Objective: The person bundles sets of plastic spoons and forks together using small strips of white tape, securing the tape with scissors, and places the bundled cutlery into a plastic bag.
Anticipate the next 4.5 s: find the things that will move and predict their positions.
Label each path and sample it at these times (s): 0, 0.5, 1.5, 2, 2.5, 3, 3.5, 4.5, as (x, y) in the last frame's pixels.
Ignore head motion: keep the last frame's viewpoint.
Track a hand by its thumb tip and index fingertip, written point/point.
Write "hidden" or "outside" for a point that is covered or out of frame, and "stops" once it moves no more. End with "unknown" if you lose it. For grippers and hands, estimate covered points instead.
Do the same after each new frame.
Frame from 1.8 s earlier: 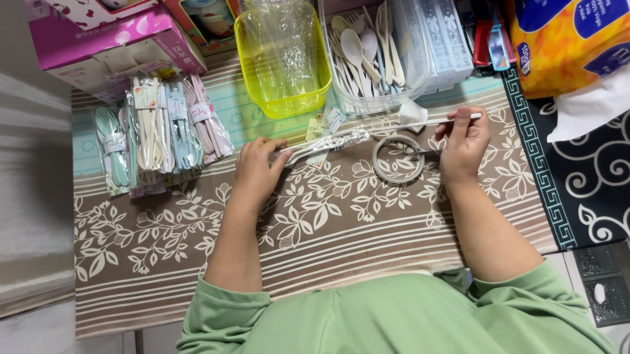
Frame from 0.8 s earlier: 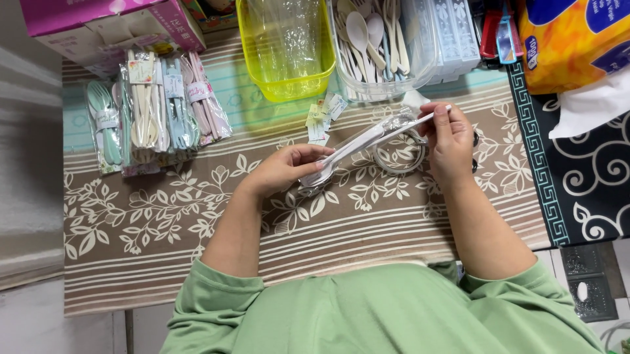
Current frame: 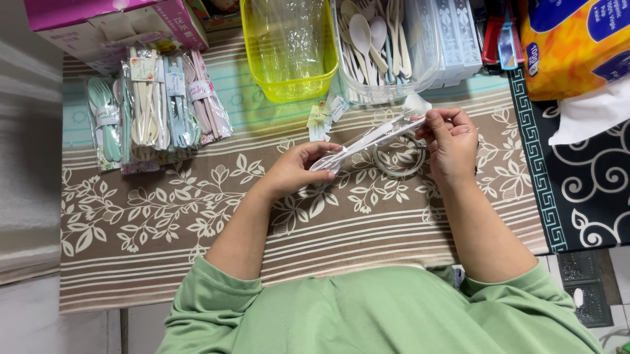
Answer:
clear plastic bag of white cutlery: (359, 145) (349, 159) (342, 161) (334, 167) (318, 161) stops
slim white plastic utensil: (379, 141) (361, 154) hidden hidden hidden hidden hidden hidden
small pale blue paper label: hidden hidden hidden hidden hidden hidden (346, 149) (393, 132)
left hand: (334, 178)/(340, 146) (337, 182)/(340, 156) (333, 172)/(336, 157) (326, 172)/(331, 165) (286, 140)/(290, 134) (311, 130)/(313, 111) (333, 157)/(334, 148) (320, 159)/(319, 155)
right hand: (431, 110)/(435, 112) (395, 134)/(397, 120) (390, 135)/(391, 123) (373, 148)/(375, 136) (367, 146)/(379, 124) (331, 195)/(327, 156) (352, 162)/(355, 140) (399, 120)/(392, 115)

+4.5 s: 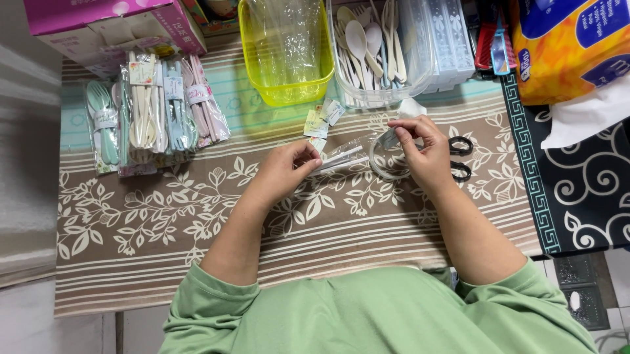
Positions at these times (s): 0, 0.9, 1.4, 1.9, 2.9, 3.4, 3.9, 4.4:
clear plastic bag of white cutlery: (320, 165) (319, 165) (320, 164) (323, 164) (324, 180) (321, 183) (314, 176) (288, 178)
small pale blue paper label: (390, 139) (386, 141) (377, 143) (360, 152) (350, 162) (348, 164) (329, 170) hidden
roll of white tape: (393, 156) (393, 156) (393, 156) (393, 156) (393, 156) (393, 156) (391, 157) (371, 157)
left hand: (318, 166)/(317, 161) (319, 163)/(317, 160) (319, 162)/(317, 159) (321, 164)/(320, 157) (334, 173)/(336, 165) (335, 175)/(335, 164) (315, 173)/(314, 168) (345, 170)/(336, 123)
right hand: (396, 127)/(389, 122) (395, 126)/(388, 120) (387, 137)/(386, 127) (376, 146)/(371, 140) (368, 160)/(374, 122) (373, 159)/(383, 119) (384, 152)/(390, 149) (395, 175)/(392, 171)

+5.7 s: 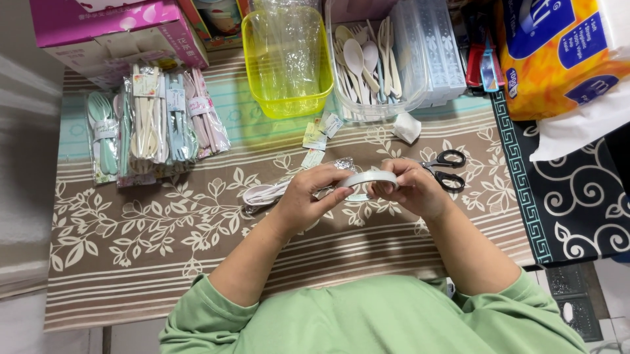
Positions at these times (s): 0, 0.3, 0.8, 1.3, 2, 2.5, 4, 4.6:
roll of white tape: (369, 180) (365, 185) (359, 185) (354, 166) (361, 170) (358, 161) (343, 194) (341, 188)
left hand: (352, 188)/(357, 176) (352, 188)/(360, 177) (353, 188)/(359, 176) (343, 174)/(344, 170) (344, 173)/(341, 169) (370, 203)/(361, 163) (346, 189)/(339, 193) (339, 181)/(336, 186)
right hand: (400, 182)/(391, 191) (384, 189)/(373, 195) (372, 179)/(381, 196) (356, 188)/(345, 182) (352, 194)/(343, 184) (360, 180)/(355, 173) (357, 197)/(349, 196) (357, 202)/(344, 198)

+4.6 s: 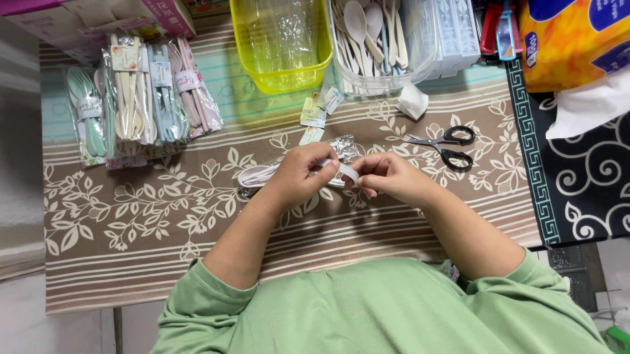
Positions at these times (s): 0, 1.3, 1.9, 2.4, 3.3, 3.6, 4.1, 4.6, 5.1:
roll of white tape: (341, 171) (362, 149) (357, 149) (350, 157) (355, 179) (355, 177) (355, 179) (355, 186) (360, 183)
black-handled scissors: (444, 146) (444, 146) (444, 146) (444, 146) (436, 145) (422, 157) (405, 166) (389, 171) (400, 174)
left hand: (338, 164)/(335, 168) (348, 153)/(343, 155) (342, 154)/(342, 154) (335, 146)/(332, 146) (347, 152)/(343, 149) (346, 154)/(342, 148) (347, 154)/(343, 156) (350, 161)/(347, 158) (357, 139)/(354, 137)
right hand: (358, 185)/(344, 181) (353, 168)/(349, 157) (350, 171)/(346, 158) (341, 179)/(341, 168) (450, 158)/(449, 137) (443, 167)/(443, 156) (419, 185)/(420, 156) (402, 183)/(406, 158) (412, 181)/(413, 161)

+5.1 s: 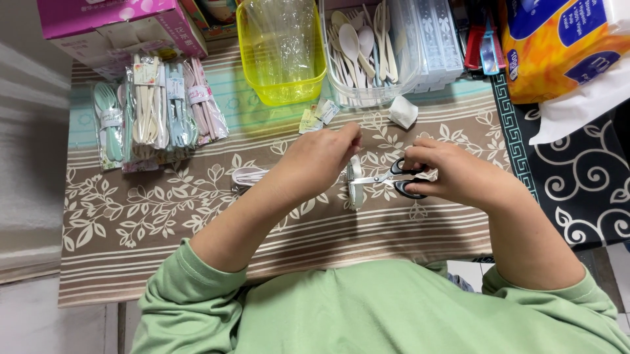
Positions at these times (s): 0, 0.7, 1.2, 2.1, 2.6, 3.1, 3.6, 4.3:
clear plastic bag of white cutlery: (251, 177) (251, 177) (251, 177) (334, 162) (329, 155) stops
roll of white tape: (355, 187) (373, 169) stops
black-handled scissors: (392, 178) (428, 152) stops
left hand: (354, 148)/(351, 147) (343, 149)/(350, 155) (347, 176)/(343, 142) (332, 149)/(321, 108) (331, 127)/(331, 118) (328, 130)/(329, 119) (315, 136)/(321, 141) (326, 147)/(323, 136)
right hand: (408, 189)/(409, 170) (420, 161)/(421, 139) (372, 153)/(373, 152) (336, 150)/(353, 94) (347, 131)/(367, 79) (349, 128)/(371, 76) (370, 132)/(398, 88) (347, 144)/(378, 100)

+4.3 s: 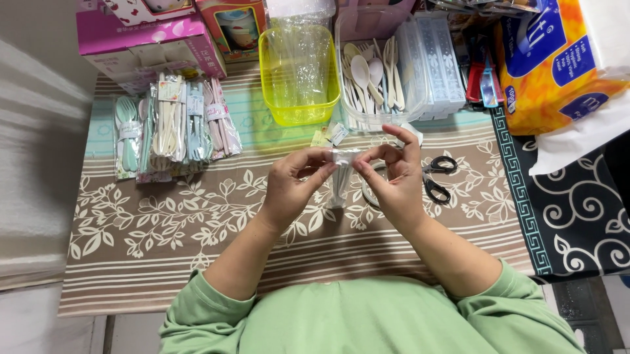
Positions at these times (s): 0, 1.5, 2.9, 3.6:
left hand: (336, 167)/(333, 156) (339, 171)/(332, 158) (337, 167)/(327, 152) (337, 167)/(350, 164)
right hand: (355, 165)/(385, 126) (357, 175)/(349, 174) (364, 180)/(352, 168) (361, 182)/(350, 166)

